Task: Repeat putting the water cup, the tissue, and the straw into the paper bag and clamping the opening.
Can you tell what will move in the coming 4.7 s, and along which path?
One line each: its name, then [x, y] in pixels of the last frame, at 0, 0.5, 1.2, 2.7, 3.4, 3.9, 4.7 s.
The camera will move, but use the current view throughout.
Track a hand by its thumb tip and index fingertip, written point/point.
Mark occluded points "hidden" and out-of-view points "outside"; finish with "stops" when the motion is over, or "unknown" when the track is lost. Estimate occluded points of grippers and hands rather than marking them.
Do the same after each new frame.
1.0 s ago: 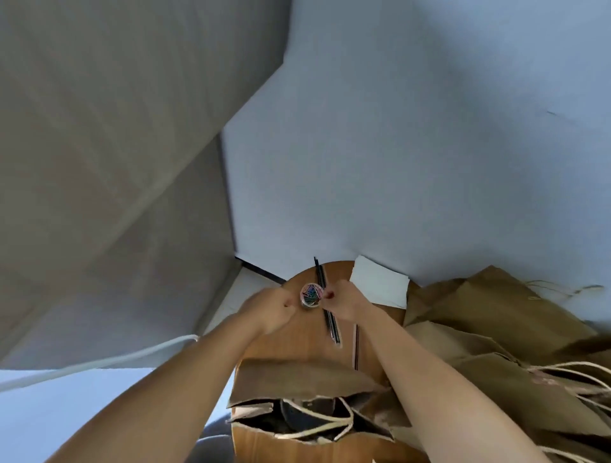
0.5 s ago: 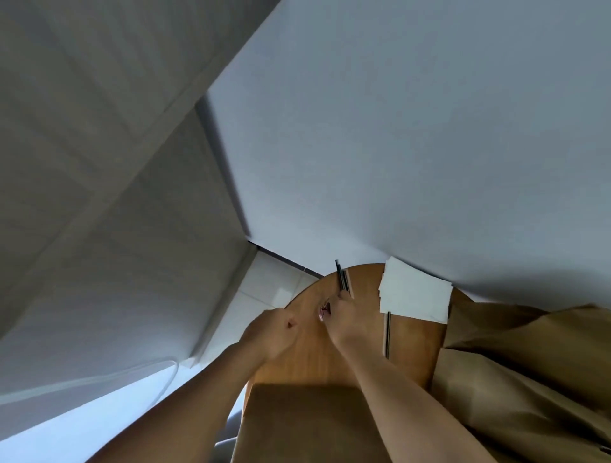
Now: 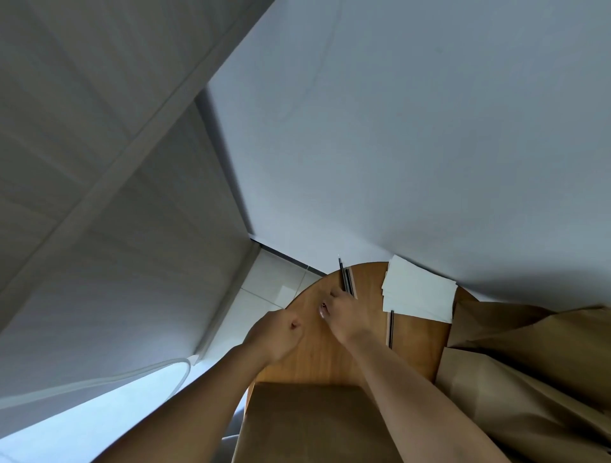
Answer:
brown paper bag with handles: [313, 425] [313, 425] [313, 425] outside [320, 456] [317, 449] [322, 458]
left hand: [296, 323]/[293, 335] [295, 327]/[291, 341] [322, 327]/[322, 302] outside outside outside outside
right hand: [323, 300]/[322, 297] [326, 300]/[323, 294] [332, 313]/[333, 325] outside outside outside outside

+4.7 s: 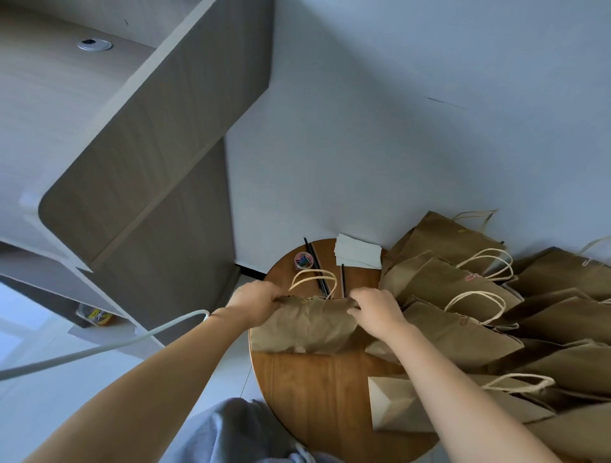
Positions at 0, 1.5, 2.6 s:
brown paper bag with handles: [305, 325] outside outside
left hand: [281, 298]/[288, 299] outside outside
right hand: [346, 303]/[349, 302] outside outside

